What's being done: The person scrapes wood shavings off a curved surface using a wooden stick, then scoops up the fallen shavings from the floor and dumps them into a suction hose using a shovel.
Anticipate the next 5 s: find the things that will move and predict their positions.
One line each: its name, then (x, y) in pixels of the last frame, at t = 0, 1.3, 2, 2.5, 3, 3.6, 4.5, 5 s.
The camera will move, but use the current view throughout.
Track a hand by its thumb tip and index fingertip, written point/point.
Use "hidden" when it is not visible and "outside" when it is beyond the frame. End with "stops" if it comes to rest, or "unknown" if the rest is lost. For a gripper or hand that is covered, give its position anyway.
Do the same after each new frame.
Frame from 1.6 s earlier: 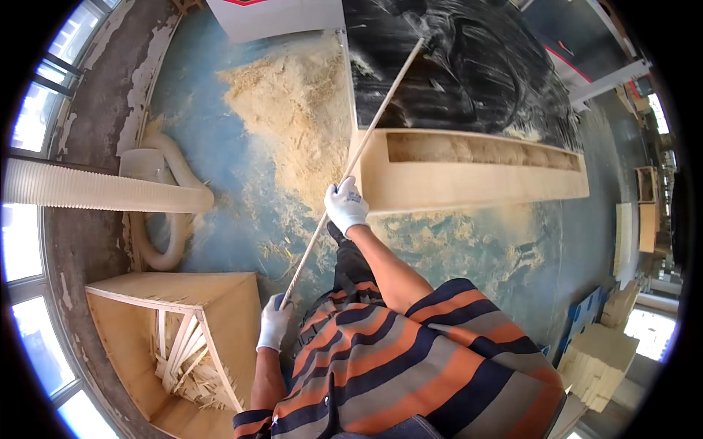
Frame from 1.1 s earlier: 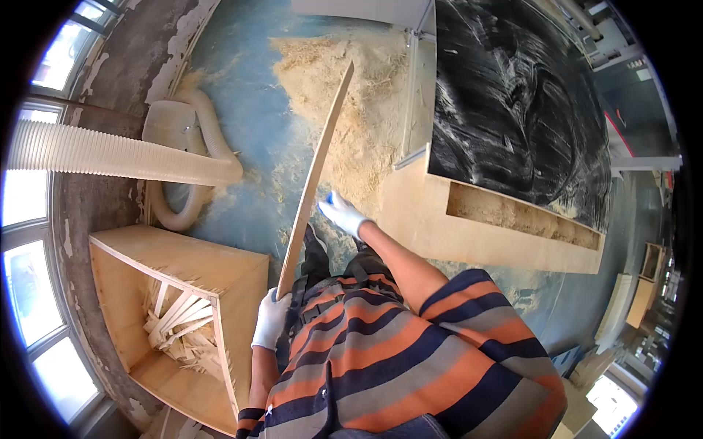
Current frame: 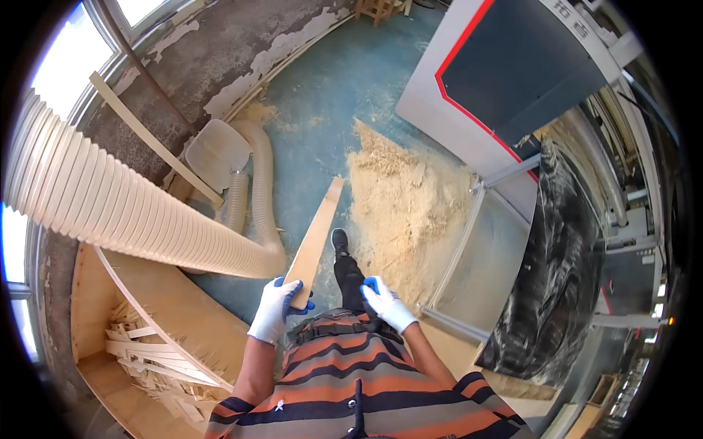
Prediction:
flat wooden stick: (316, 239) (281, 61) (254, 30) (246, 40) stops
white shovel with long wooden handle: (148, 79) (148, 79) (148, 79) (148, 79) (148, 79) (138, 79) (198, 26) (242, 14)
left hand: (299, 282)/(301, 283) (277, 28)/(280, 30) outside/(242, 2) (230, 11)/(229, 15) (232, 46)/(241, 45) (139, 36)/(127, 53) outside (242, 12)/(243, 11)
right hand: (364, 289)/(368, 283) (322, 36)/(330, 40) outside (341, 27)/(345, 32) (305, 11)/(308, 14) (290, 17)/(293, 20) outside outside

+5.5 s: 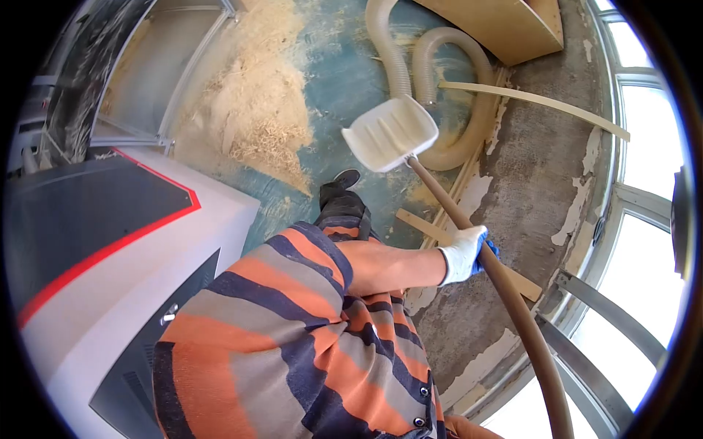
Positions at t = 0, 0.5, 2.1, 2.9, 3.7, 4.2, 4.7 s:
white shovel with long wooden handle: (462, 263) (370, 306) (353, 326) (339, 229) (347, 166) (348, 172) (341, 116)

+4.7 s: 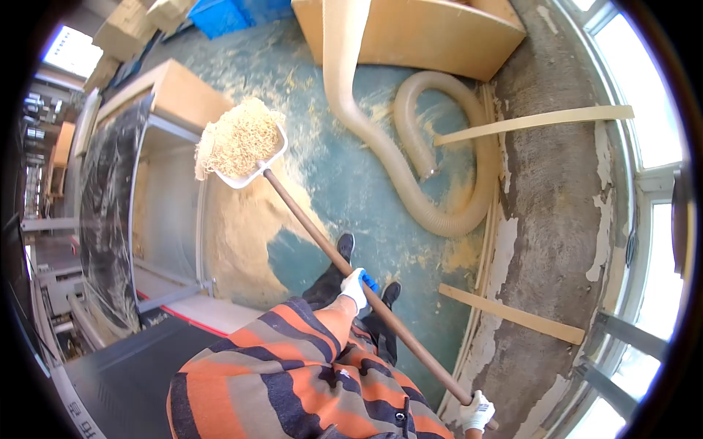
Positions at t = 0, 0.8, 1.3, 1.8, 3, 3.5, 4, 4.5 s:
white shovel with long wooden handle: (343, 266) (321, 102) (329, 135) (284, 215) (322, 259) (263, 226) (301, 258) (289, 239)
left hand: (362, 268)/(363, 273) (339, 76)/(334, 80) (343, 140)/(342, 147) (298, 210)/(299, 215) (360, 291)/(351, 295) (272, 216)/(272, 220) (312, 258)/(310, 262) (307, 254)/(304, 258)
right hand: (463, 403)/(471, 400) (328, 254)/(332, 255) (373, 323)/(375, 316) (375, 365)/(387, 361) (436, 409)/(445, 404) (333, 319)/(346, 315) (399, 375)/(412, 368) (404, 371)/(415, 366)

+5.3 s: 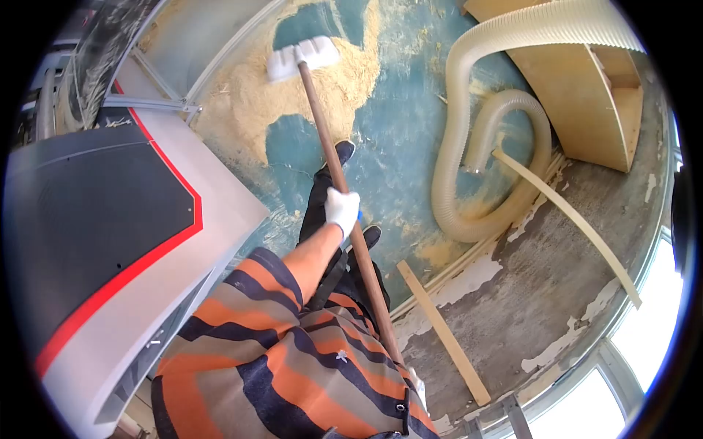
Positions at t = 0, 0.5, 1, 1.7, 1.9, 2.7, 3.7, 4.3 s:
white shovel with long wooden handle: (343, 192) (339, 171) (334, 158) (323, 182) (307, 169) (321, 198) (430, 138) (427, 142)
left hand: (353, 195)/(345, 197) (360, 190)/(349, 193) (338, 145)/(335, 149) (353, 205)/(344, 207) (319, 169)/(317, 176) (341, 197)/(339, 205) (449, 127)/(449, 135) (414, 131)/(416, 136)
right hand: (392, 378)/(405, 377) (409, 362)/(416, 359) (402, 261)/(406, 258) (422, 346)/(427, 344) (404, 292)/(408, 288) (478, 326)/(483, 320) (628, 195)/(628, 186) (615, 160)/(614, 151)

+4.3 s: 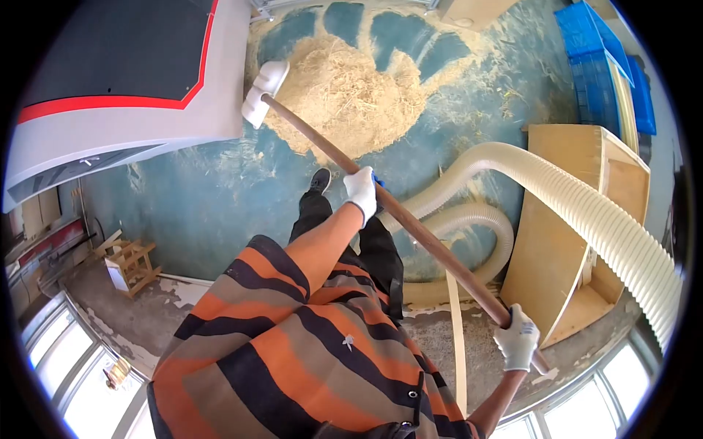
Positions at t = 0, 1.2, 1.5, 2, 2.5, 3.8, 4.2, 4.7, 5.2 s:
white shovel with long wooden handle: (368, 184) (164, 285) (172, 278) (169, 245) (163, 289) (251, 213) (248, 238) (323, 197) (498, 200)
left hand: (373, 170)/(371, 175) (182, 287)/(179, 293) (209, 263)/(202, 265) (188, 239)/(183, 240) (165, 301)/(162, 302) (249, 231)/(246, 232) (247, 257)/(244, 258) (322, 206)/(317, 208) (517, 199)/(512, 196)
right hand: (509, 327)/(514, 320) outside (143, 363)/(151, 370) (122, 309)/(129, 314) (113, 350)/(115, 354) (168, 332)/(172, 338) (174, 355)/(176, 360) (195, 311)/(200, 316) (303, 255)/(307, 257)

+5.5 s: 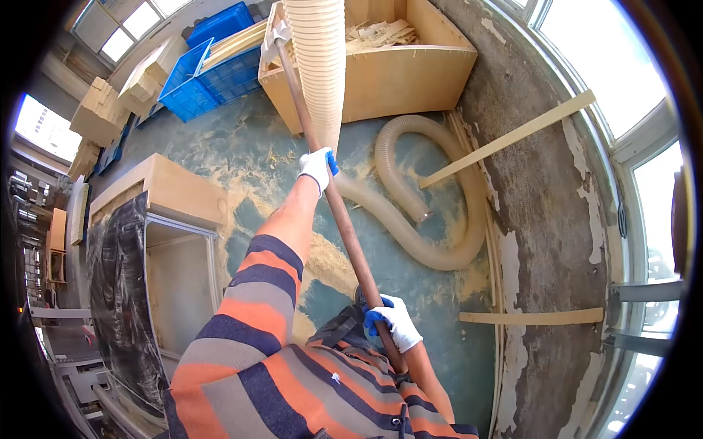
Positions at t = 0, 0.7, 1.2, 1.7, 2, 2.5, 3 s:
white shovel with long wooden handle: (327, 181) (351, 280) (467, 385) (452, 376) (374, 328) (346, 302) (304, 245)
left hand: (329, 149)/(327, 154) (348, 255)/(350, 265) (486, 386)/(489, 390) (466, 370)/(469, 375) (377, 320)/(381, 325) (372, 312)/(372, 315) (324, 249)/(322, 255)
right hand: (370, 312)/(370, 310) (462, 401)/(467, 389) outside outside (456, 399)/(466, 395) (461, 398)/(475, 395) (406, 377)/(417, 373)

